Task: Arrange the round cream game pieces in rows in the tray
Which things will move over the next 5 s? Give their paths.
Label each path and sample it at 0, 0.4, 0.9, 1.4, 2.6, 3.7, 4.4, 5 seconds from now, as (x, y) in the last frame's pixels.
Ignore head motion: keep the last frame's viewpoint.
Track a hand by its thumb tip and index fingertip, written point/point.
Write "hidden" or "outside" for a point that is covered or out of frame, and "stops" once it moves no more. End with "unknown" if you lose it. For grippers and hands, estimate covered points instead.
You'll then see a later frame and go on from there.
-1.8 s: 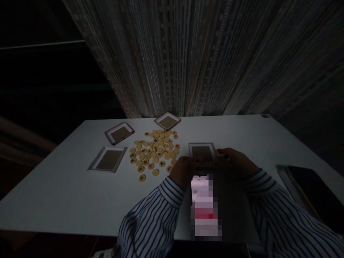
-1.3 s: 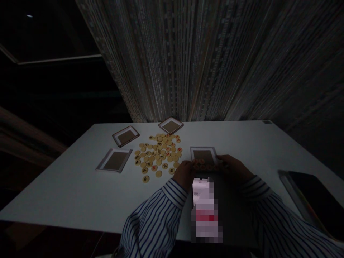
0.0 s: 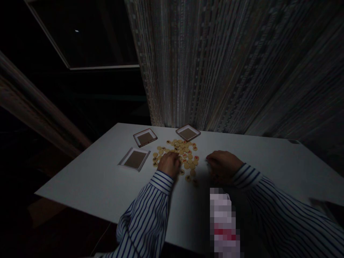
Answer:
round cream game piece with red character: hidden hidden hidden hidden (183, 150) (188, 151) (198, 157) (210, 162)
left hand: (177, 160)/(179, 155) (180, 156)/(183, 153) (180, 157)/(182, 151) (180, 156)/(182, 152) (178, 153)/(180, 148) (186, 152)/(188, 148) (197, 157)/(196, 154) (208, 161)/(209, 157)
right hand: (210, 161)/(206, 160) (196, 158)/(194, 157) (189, 156)/(188, 156) (186, 156)/(186, 155) (185, 152)/(186, 150) (189, 155)/(189, 149) (204, 163)/(202, 154) (219, 168)/(216, 160)

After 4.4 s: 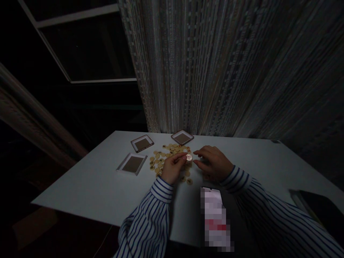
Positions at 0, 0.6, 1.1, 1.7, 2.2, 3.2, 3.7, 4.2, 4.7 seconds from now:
round cream game piece with red character: (189, 157) (200, 160) (204, 163) (208, 163) (211, 163) hidden hidden (214, 166) hidden
left hand: (188, 157)/(188, 154) (198, 160)/(199, 157) (202, 163)/(203, 160) (205, 163)/(207, 160) (208, 162)/(211, 160) (210, 168)/(212, 167) (211, 168)/(212, 167) (208, 166)/(210, 165) (206, 165)/(208, 164)
right hand: (194, 161)/(193, 154) (207, 165)/(205, 159) (214, 165)/(212, 160) (220, 165)/(217, 161) (222, 165)/(219, 163) (215, 170)/(209, 166) (215, 170)/(211, 166) (215, 171)/(212, 166) (220, 172)/(217, 170)

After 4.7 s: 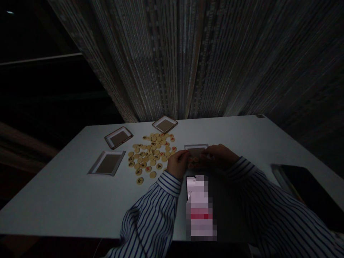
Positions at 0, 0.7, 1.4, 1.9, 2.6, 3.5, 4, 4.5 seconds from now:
left hand: (188, 154)/(190, 153) (188, 155)/(190, 153) (192, 157)/(196, 155) (193, 159)/(196, 158) (194, 159)/(196, 159) (195, 159)/(197, 160) (194, 160)/(197, 159) (192, 159)/(195, 157)
right hand: (204, 158)/(202, 156) (203, 157)/(204, 159) (203, 162)/(207, 161) (204, 161)/(206, 161) (204, 160)/(205, 161) (201, 161)/(200, 160) (202, 162)/(201, 161) (200, 163)/(199, 159)

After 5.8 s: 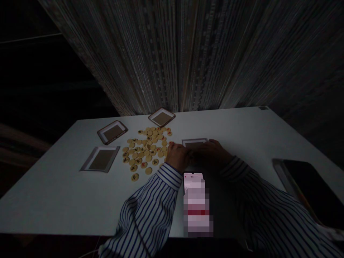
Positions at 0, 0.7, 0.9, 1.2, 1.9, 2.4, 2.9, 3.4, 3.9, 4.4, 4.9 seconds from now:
left hand: (188, 155)/(191, 151) (189, 156)/(195, 154) (190, 156)/(195, 154) (189, 156)/(194, 154) (190, 156)/(195, 154) (189, 156)/(195, 154) (185, 153)/(190, 147) (184, 165)/(183, 155) (183, 165)/(185, 156) (172, 161)/(173, 160) (173, 162)/(174, 161)
right hand: (196, 158)/(193, 156) (202, 156)/(202, 155) (202, 155)/(202, 155) (202, 156)/(202, 155) (201, 156)/(201, 156) (202, 156)/(201, 155) (208, 149)/(203, 148) (209, 147)/(207, 143) (209, 148)/(206, 144) (211, 143)/(210, 144) (209, 146)/(207, 145)

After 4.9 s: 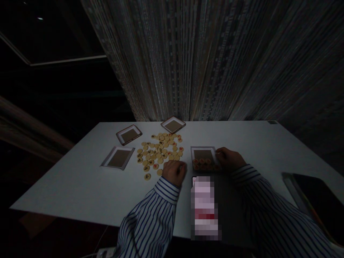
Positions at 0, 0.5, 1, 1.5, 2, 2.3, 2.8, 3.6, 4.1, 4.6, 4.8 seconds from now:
round cream game piece with red character: (156, 166) (156, 166) (156, 166) (156, 166) (156, 166) (156, 166) (156, 166) (156, 166) (156, 167) (164, 171) (168, 172)
left hand: (183, 165)/(184, 165) (177, 161)/(179, 161) (152, 164)/(152, 164) (139, 176)/(140, 174) (142, 177)/(143, 175) (144, 178)/(144, 174) (150, 172)/(152, 164) (154, 167)/(156, 162) (155, 170)/(154, 162) (163, 174)/(161, 166) (166, 176)/(165, 168)
right hand: (218, 154)/(216, 154) (219, 152)/(217, 153) (221, 151)/(220, 152) (213, 159)/(213, 158) (203, 162)/(202, 161) (193, 165)/(192, 165) (171, 170)/(170, 169) (169, 171)/(165, 168) (172, 171)/(170, 171) (179, 172)/(178, 173) (182, 172)/(180, 175)

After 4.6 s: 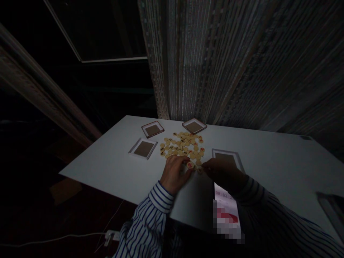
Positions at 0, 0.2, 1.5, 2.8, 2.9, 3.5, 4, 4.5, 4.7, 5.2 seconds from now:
round cream game piece with red character: (190, 166) (193, 167) (217, 169) (231, 159) (232, 159) hidden hidden hidden hidden hidden
left hand: (190, 168)/(189, 160) (194, 170)/(193, 163) (216, 179)/(218, 170) (227, 159)/(229, 159) (228, 160)/(229, 159) (225, 160)/(227, 161) (220, 159)/(221, 158) (217, 163)/(218, 159) (215, 165)/(218, 160) (214, 166)/(217, 161)
right hand: (205, 169)/(202, 170) (209, 170)/(206, 172) (220, 175)/(220, 173) (236, 162)/(236, 161) (234, 162)/(233, 161) (229, 166)/(226, 160) (233, 163)/(229, 160) (242, 162)/(239, 157) (243, 162)/(240, 158) (242, 164)/(240, 162)

